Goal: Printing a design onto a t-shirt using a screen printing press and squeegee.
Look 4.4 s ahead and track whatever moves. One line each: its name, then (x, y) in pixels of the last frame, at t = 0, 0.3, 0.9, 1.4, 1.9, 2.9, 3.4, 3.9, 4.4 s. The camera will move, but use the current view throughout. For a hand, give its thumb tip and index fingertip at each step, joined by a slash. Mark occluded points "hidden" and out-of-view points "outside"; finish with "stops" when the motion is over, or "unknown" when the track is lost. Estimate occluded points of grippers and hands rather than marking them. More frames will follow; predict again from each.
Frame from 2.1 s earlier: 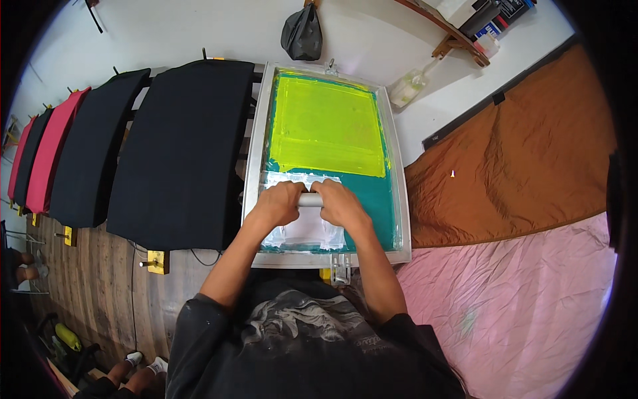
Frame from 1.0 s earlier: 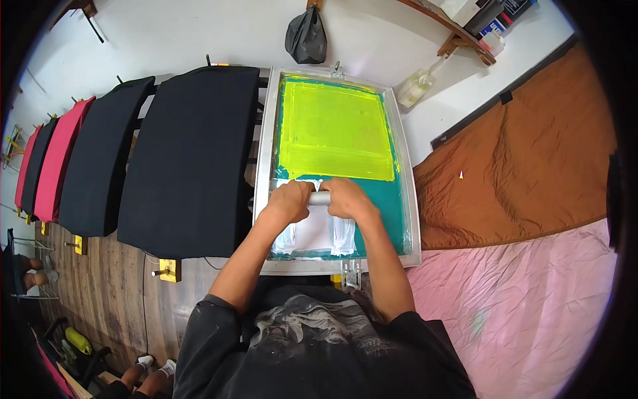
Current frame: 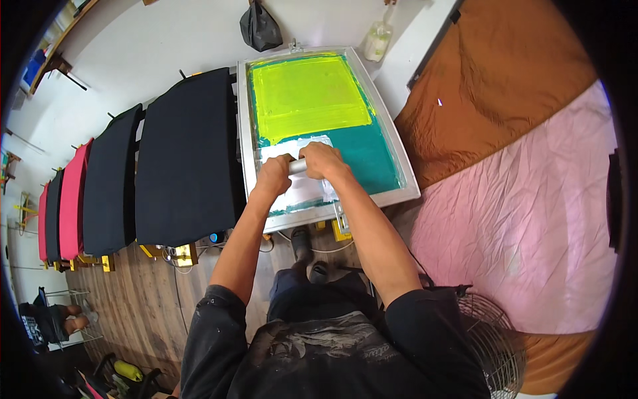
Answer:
metal-handled squeegee: (297, 167) (299, 177) (301, 173) (304, 176) (297, 174) (308, 194) (310, 206) (297, 173) (277, 167)
left hand: (283, 173)/(292, 164) (287, 189)/(292, 178) (290, 182)/(289, 177) (290, 184)/(295, 175) (285, 180)/(291, 169) (289, 198)/(297, 188) (295, 208)/(301, 196) (285, 178)/(292, 168) (270, 176)/(274, 164)
right hand: (313, 167)/(305, 160) (318, 180)/(310, 175) (324, 178)/(320, 174) (320, 180)/(312, 175) (315, 175)/(306, 169) (324, 193)/(312, 182) (327, 205)/(315, 192) (311, 172)/(306, 166) (295, 168)/(290, 163)

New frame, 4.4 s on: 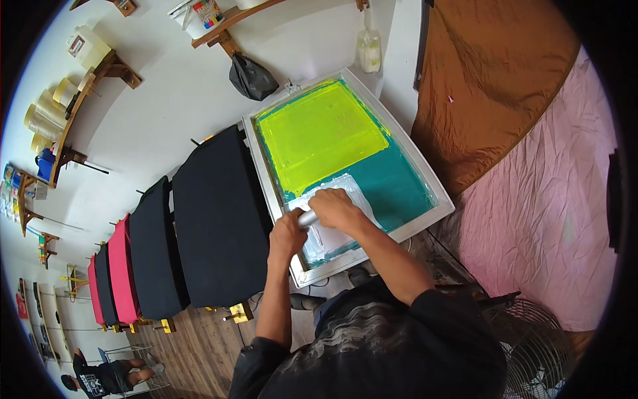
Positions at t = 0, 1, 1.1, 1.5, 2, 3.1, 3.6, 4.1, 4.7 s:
metal-handled squeegee: (308, 218) (347, 208) (354, 219) (336, 200) (350, 233) (342, 214) (333, 202) (339, 217) (331, 210)
left hand: (304, 228)/(305, 215) (335, 220)/(337, 208) (340, 230)/(341, 219) (323, 215)/(328, 203) (334, 245)/(337, 233) (329, 226)/(330, 214) (322, 218)/(324, 209) (325, 227)/(329, 214) (318, 222)/(324, 208)
right hand: (326, 215)/(320, 211) (362, 207)/(353, 202) (368, 217)/(358, 211) (354, 202)/(344, 197) (366, 232)/(351, 225) (356, 212)/(342, 205) (350, 203)/(338, 197) (355, 215)/(340, 205) (351, 211)/(336, 202)

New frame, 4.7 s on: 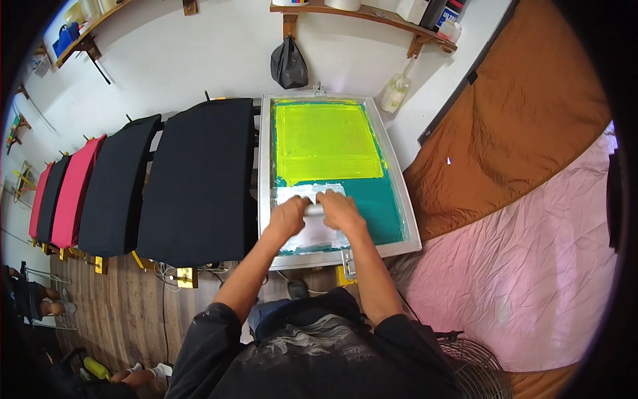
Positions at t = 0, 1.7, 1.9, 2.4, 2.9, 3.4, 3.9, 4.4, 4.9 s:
metal-handled squeegee: (314, 210) (323, 237) (319, 239) (316, 230) (317, 241) (315, 207) (315, 226) (316, 209) (320, 223)
left hand: (298, 216)/(309, 206) (306, 244)/(314, 233) (303, 240)/(311, 229) (301, 235)/(310, 224) (301, 249)/(313, 232) (299, 217)/(310, 205) (301, 229)/(311, 218) (303, 216)/(310, 205) (305, 229)/(313, 219)
right hand: (332, 219)/(321, 205) (338, 241)/(329, 229) (333, 244)/(325, 227) (333, 234)/(324, 220) (332, 246)/(325, 231) (330, 213)/(322, 202) (328, 227)/(322, 216) (330, 215)/(322, 204) (332, 228)/(326, 217)

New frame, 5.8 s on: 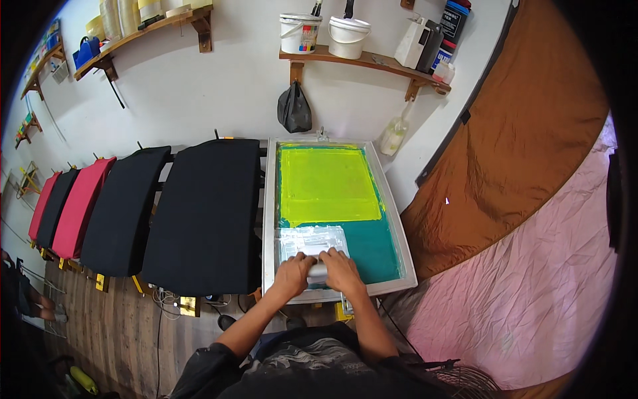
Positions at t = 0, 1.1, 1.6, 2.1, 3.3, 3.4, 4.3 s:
metal-handled squeegee: (318, 270) (317, 254) (324, 281) (324, 281) (323, 293) stops
left hand: (302, 274)/(312, 262) (303, 260)/(309, 253) (304, 288)/(314, 278) (304, 289)/(313, 276) (255, 325)/(250, 325) (248, 325)/(242, 324) (243, 319)/(238, 312)
right hand: (331, 272)/(323, 260) (331, 259)/(325, 253) (334, 287)/(331, 264) (358, 306)/(350, 316) (352, 312)/(354, 318) stops

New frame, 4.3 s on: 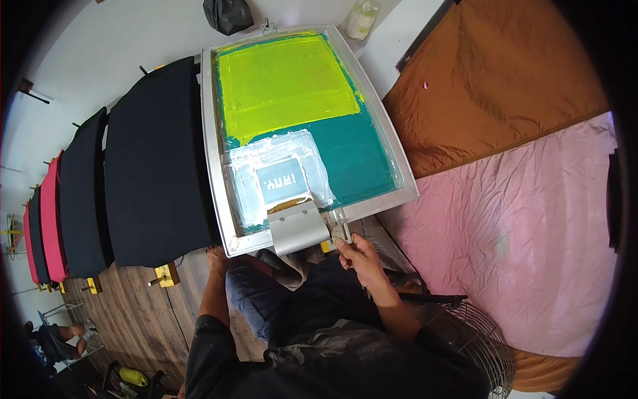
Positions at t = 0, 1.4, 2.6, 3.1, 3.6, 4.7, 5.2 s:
metal-handled squeegee: (297, 225) (297, 225) (296, 213) (277, 169) (275, 168) (291, 213) (288, 187)
left hand: (231, 253)/(225, 247) (236, 268)/(231, 269) (281, 224)/(282, 206) (262, 178)/(268, 167) (263, 182)/(267, 172) (276, 224)/(280, 208) (274, 194)/(276, 181)
right hand: (340, 240)/(340, 246) (332, 236)/(334, 243) (314, 213)/(300, 199) (296, 171)/(285, 162) (297, 174)/(285, 164) (310, 210)/(294, 198) (305, 183)/(290, 173)

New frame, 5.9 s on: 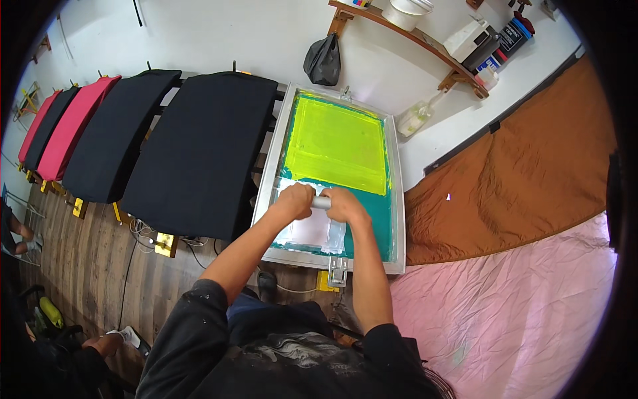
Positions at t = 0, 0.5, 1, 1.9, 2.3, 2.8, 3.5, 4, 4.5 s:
metal-handled squeegee: (321, 202) (319, 231) (313, 194) (312, 224) (316, 199) (314, 235) (305, 207) (309, 193) (310, 214)
left hand: (302, 206)/(308, 200) (301, 235)/(305, 227) (298, 196)/(299, 190) (294, 223)/(298, 219) (298, 204)/(306, 197) (296, 238)/(303, 230) (292, 213)/(297, 208) (295, 197)/(299, 192) (294, 220)/(295, 216)
right hand: (331, 212)/(322, 200) (331, 236)/(321, 223) (326, 202)/(318, 193) (327, 231)/(318, 222) (333, 216)/(326, 207) (329, 241)/(321, 231) (323, 219)/(316, 210) (323, 205)/(319, 197) (327, 226)/(323, 220)

